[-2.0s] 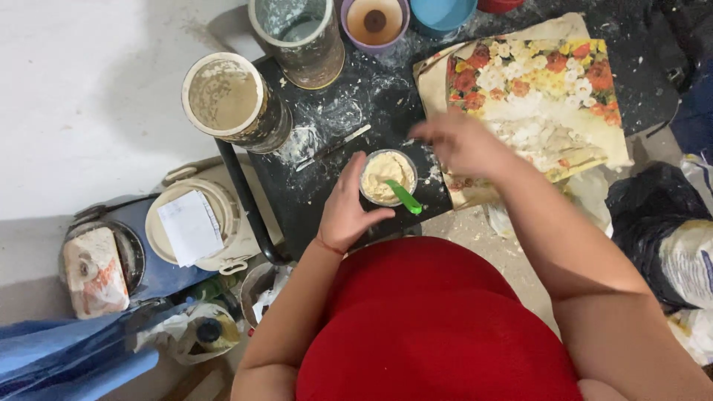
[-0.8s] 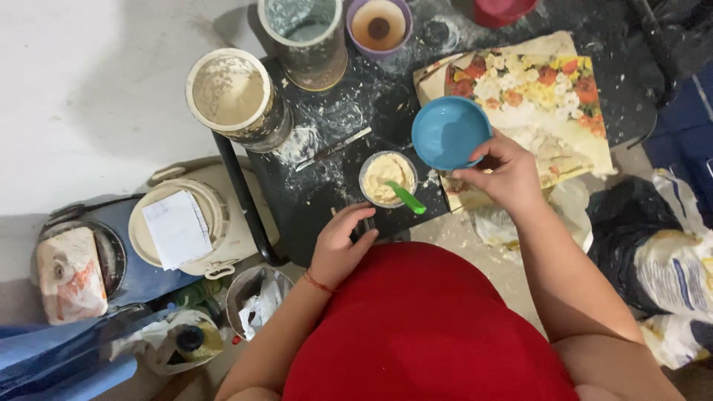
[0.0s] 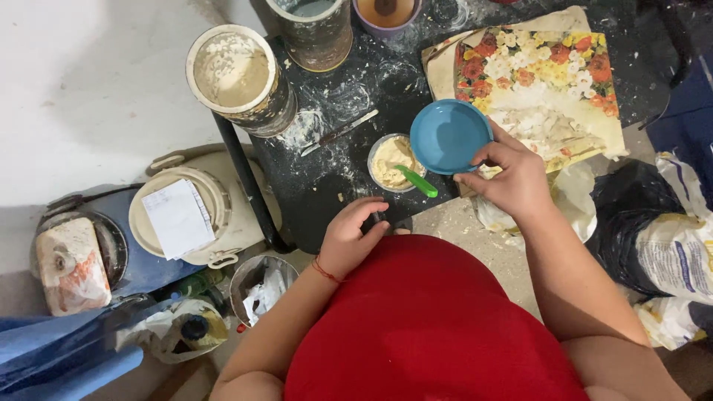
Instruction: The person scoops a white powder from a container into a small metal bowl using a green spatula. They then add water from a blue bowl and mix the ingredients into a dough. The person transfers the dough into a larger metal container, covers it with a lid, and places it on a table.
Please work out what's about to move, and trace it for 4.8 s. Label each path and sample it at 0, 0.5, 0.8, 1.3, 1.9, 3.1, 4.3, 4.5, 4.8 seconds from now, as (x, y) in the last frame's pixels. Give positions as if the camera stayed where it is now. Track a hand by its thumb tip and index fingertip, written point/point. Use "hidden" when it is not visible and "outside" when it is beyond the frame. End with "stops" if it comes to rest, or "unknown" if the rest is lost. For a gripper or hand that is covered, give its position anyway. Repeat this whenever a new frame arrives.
blue plastic bowl: (451, 136) (449, 140) (449, 142) (449, 137) (468, 71) (452, 13) stops
green spatula: (414, 179) (414, 179) (414, 179) (414, 179) (414, 179) (416, 183) (418, 174) (425, 145) (417, 175)
left hand: (386, 223)/(389, 206) (385, 226)/(389, 209) (386, 228)/(389, 211) (387, 225)/(390, 209) (379, 213)/(381, 197) (409, 196)/(377, 135) stops
right hand: (459, 173)/(473, 161) (458, 177)/(472, 163) (459, 177)/(472, 164) (461, 171)/(472, 159) (478, 114)/(493, 95) (414, 192)/(404, 172) (405, 180)/(402, 174) (409, 156)/(406, 153) (399, 179)/(397, 172)

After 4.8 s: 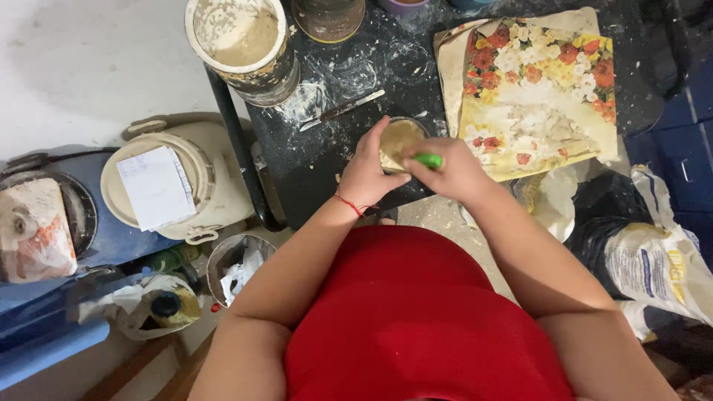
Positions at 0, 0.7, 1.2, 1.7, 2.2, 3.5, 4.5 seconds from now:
small metal mixing bowl: (402, 145) (393, 155) (399, 167) (402, 162) (394, 159) (390, 152) (385, 165)
green spatula: (422, 160) (430, 142) (403, 139) (414, 125) (407, 147) (411, 170) hidden
left hand: (409, 178)/(387, 116) (377, 156)/(380, 128) (379, 156)/(388, 129) (370, 143)/(390, 123) (360, 139)/(381, 121) (358, 129)/(376, 130) (359, 141)/(375, 142)
right hand: (405, 163)/(403, 155) (434, 143)/(431, 139) (433, 126)/(422, 128) (464, 125)/(441, 116) (418, 152)/(433, 151) (443, 166)/(440, 181) (429, 190)/(428, 205)

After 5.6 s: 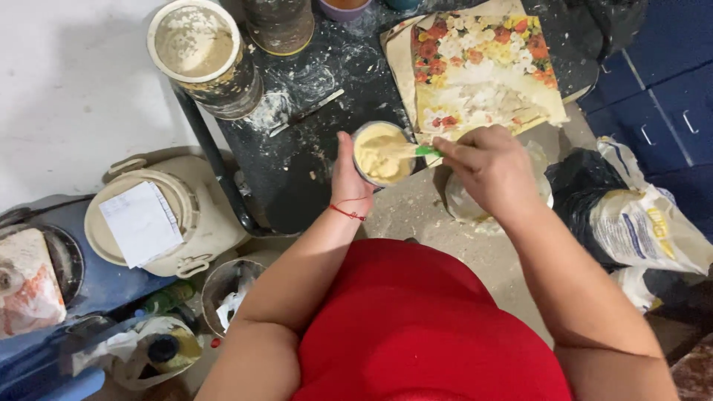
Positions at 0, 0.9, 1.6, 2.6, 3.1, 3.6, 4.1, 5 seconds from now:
small metal mixing bowl: (383, 154) (408, 157) (434, 175) (408, 155) (419, 153) (440, 148) (474, 164) (396, 129)
green spatula: (421, 150) (453, 169) (438, 149) (428, 173) (447, 142) (487, 142) (553, 160) (454, 122)
left hand: (344, 135)/(366, 132) (378, 134)/(390, 128) (420, 173)/(418, 140) (378, 140)/(393, 125) (392, 139)/(400, 131) (412, 132)/(420, 124) (442, 144)/(458, 133) (371, 137)/(367, 118)
right hand: (443, 159)/(436, 148) (485, 173)/(480, 178) (474, 137)/(468, 134) (459, 170)/(460, 179) (469, 149)/(470, 158) (512, 147)/(506, 140) (575, 164)/(571, 157) (460, 125)/(447, 141)

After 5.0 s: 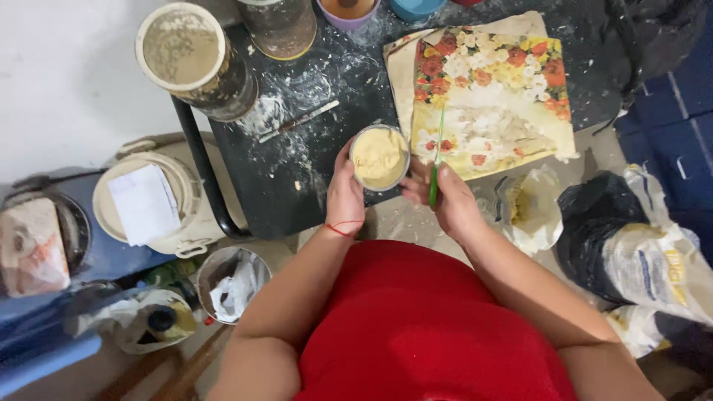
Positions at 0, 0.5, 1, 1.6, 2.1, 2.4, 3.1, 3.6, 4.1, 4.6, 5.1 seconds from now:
small metal mixing bowl: (379, 157) (374, 153) (367, 145) stops
green spatula: (437, 159) (378, 142) stops
dark metal mold with yellow filling: hidden hidden hidden hidden hidden hidden outside outside outside (654, 247) (550, 122)
left hand: (353, 162)/(354, 140) (356, 182)/(343, 158) (414, 226)/(417, 215) (602, 283)/(586, 283) (692, 296)/(701, 284) outside outside outside outside outside/(646, 392) (553, 368)/(546, 357)
right hand: (441, 165)/(427, 178) (394, 157)/(396, 139) (483, 220)/(486, 211) outside outside outside outside outside outside (671, 279)/(650, 220) (569, 154)/(564, 89)

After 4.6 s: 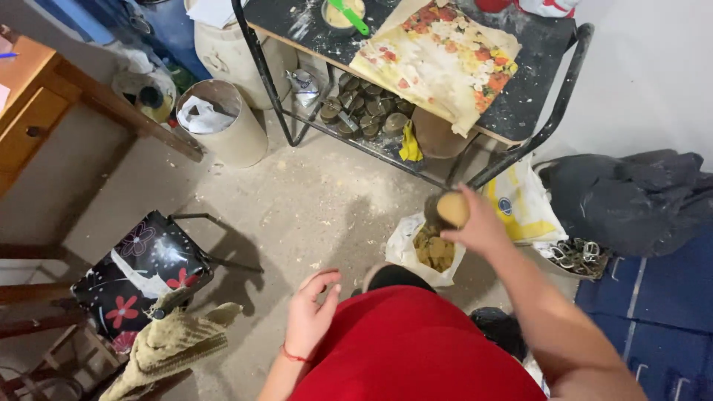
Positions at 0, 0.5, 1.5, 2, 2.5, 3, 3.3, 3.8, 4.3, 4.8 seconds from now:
small metal mixing bowl: (343, 12) (343, 12) (343, 12) (362, 16) (419, 53) (442, 23) (443, 32) (444, 48) (421, 36) (434, 35)
green spatula: (349, 13) (349, 13) (361, 10) (404, 2) outside (444, 32) (456, 39) (455, 42) (475, 75) (476, 60)
dark metal mold with yellow filling: (448, 211) (454, 78) (466, 71) stops
left hand: (337, 287)/(341, 278) (300, 192)/(304, 186) (318, 17)/(320, 21) (344, 1)/outside (422, 12)/(443, 30) outside/(451, 4) outside/(455, 14) (434, 8)/(447, 29) outside/(426, 21) outside/(443, 13)
right hand: (438, 239)/(459, 185) (446, 102)/(473, 55) (362, 16)/outside outside/(381, 3) outside (448, 21)/(451, 40) (463, 30)/(468, 43) (461, 31)/(455, 48) (481, 85)/(487, 74) (482, 70)/(486, 58)

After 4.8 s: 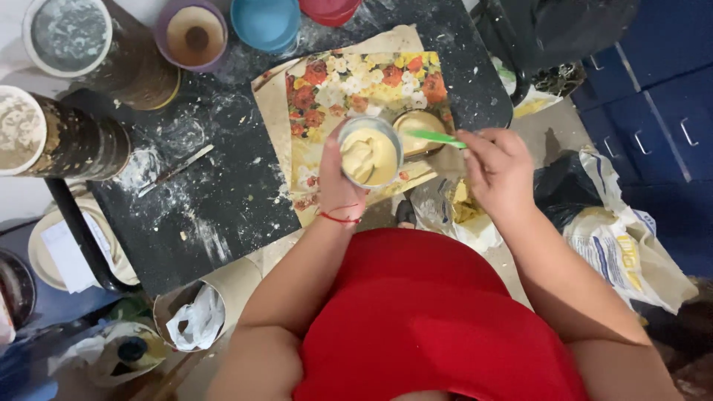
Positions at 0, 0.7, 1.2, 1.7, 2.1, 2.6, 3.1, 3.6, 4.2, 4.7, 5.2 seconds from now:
small metal mixing bowl: (368, 153) (377, 140) (341, 145) (347, 150) (348, 154) (361, 152) (368, 140) (345, 150) (348, 155) stops
green spatula: (436, 137) (405, 166) (439, 133) (430, 141) (438, 134) (444, 135) (384, 171) (440, 135) (441, 138) (462, 141) (460, 134)
left hand: (331, 140)/(348, 121) (333, 132)/(350, 115) (295, 146)/(323, 126) (300, 149)/(333, 127) (302, 154)/(331, 132) (312, 145)/(342, 127) (316, 141)/(339, 116) (295, 149)/(316, 128) (300, 150)/(320, 131) stops
right hand: (463, 152)/(455, 138) (416, 170)/(416, 178) (457, 142)/(451, 132) (454, 144)/(441, 138) (459, 141)/(447, 134) (468, 149)/(460, 134) (404, 185)/(398, 172) (462, 147)/(449, 135) (467, 148)/(454, 137) (487, 152)/(475, 144) (494, 149)/(484, 137)

